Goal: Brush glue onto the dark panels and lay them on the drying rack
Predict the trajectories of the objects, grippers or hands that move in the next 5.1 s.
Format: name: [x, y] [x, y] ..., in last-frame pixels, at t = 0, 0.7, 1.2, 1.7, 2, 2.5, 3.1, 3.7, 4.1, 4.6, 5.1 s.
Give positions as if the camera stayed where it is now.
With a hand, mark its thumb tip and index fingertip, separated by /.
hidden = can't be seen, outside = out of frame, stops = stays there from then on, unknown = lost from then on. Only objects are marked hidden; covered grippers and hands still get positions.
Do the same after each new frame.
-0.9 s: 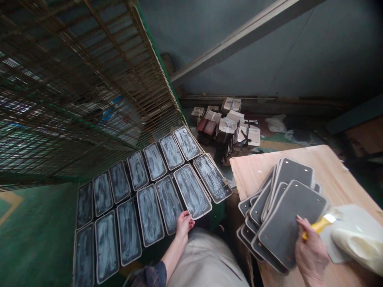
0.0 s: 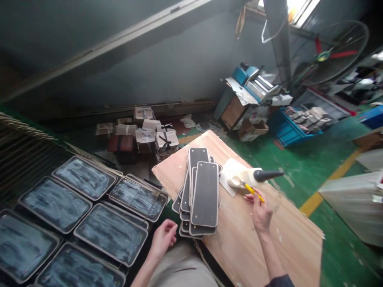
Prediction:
yellow-handled glue brush: [251, 191] [243, 183] [243, 191] [247, 188] [246, 193] [244, 191] [240, 191] [218, 173] [216, 193] [201, 211] [205, 169]
left hand: [179, 225]/[176, 229] [193, 220]/[189, 225] [194, 219]/[190, 225] [194, 219]/[190, 224] [195, 218]/[190, 222] [196, 215]/[193, 219] [193, 215]/[190, 220] [193, 215]/[190, 218] stops
right hand: [253, 195]/[252, 188] [244, 183]/[241, 182] [245, 196]/[242, 191] [248, 188]/[250, 189] [249, 194]/[252, 197] [252, 195]/[249, 198] [241, 197]/[239, 192] [221, 179]/[217, 173] [219, 201]/[215, 195] [207, 214]/[202, 211] [208, 173]/[204, 169]

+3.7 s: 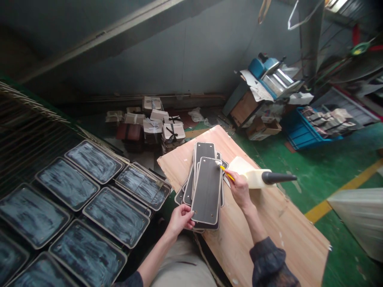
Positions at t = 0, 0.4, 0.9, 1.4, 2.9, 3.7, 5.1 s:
yellow-handled glue brush: [226, 171] [221, 191] [204, 208] [212, 165] [218, 163] [207, 215] [222, 163]
right hand: [228, 177]/[224, 171] [224, 199]/[219, 192] [210, 211]/[205, 208] [214, 170]/[211, 165] [219, 167]/[216, 164] [212, 219]/[206, 216] [222, 167]/[219, 164]

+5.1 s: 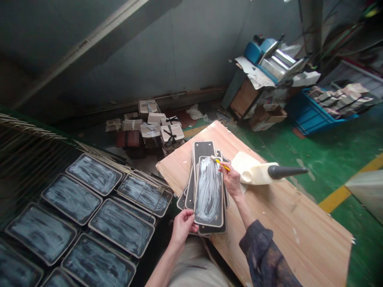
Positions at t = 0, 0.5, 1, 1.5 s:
yellow-handled glue brush: [221, 163] [225, 177] [224, 229] [230, 224]
right hand: [221, 168]/[218, 164] [226, 182]/[223, 178] [231, 235]/[225, 229] [235, 232]/[231, 224]

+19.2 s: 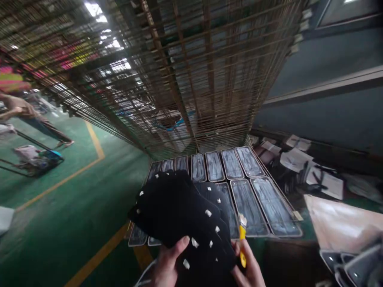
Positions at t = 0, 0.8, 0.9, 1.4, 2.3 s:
yellow-handled glue brush: [242, 237] [243, 180] [241, 182] [282, 235] hidden
bunch of black panels with metal studs: [184, 223] [215, 232] [215, 232] [232, 254] [343, 254]
left hand: [185, 236]/[185, 224] [209, 282]/[217, 235] [207, 279]/[216, 236] [227, 269]/[237, 266] [339, 243]/[321, 230]
right hand: [231, 261]/[236, 261] [224, 193]/[239, 185] [224, 194]/[238, 189] [256, 234]/[267, 239] unknown

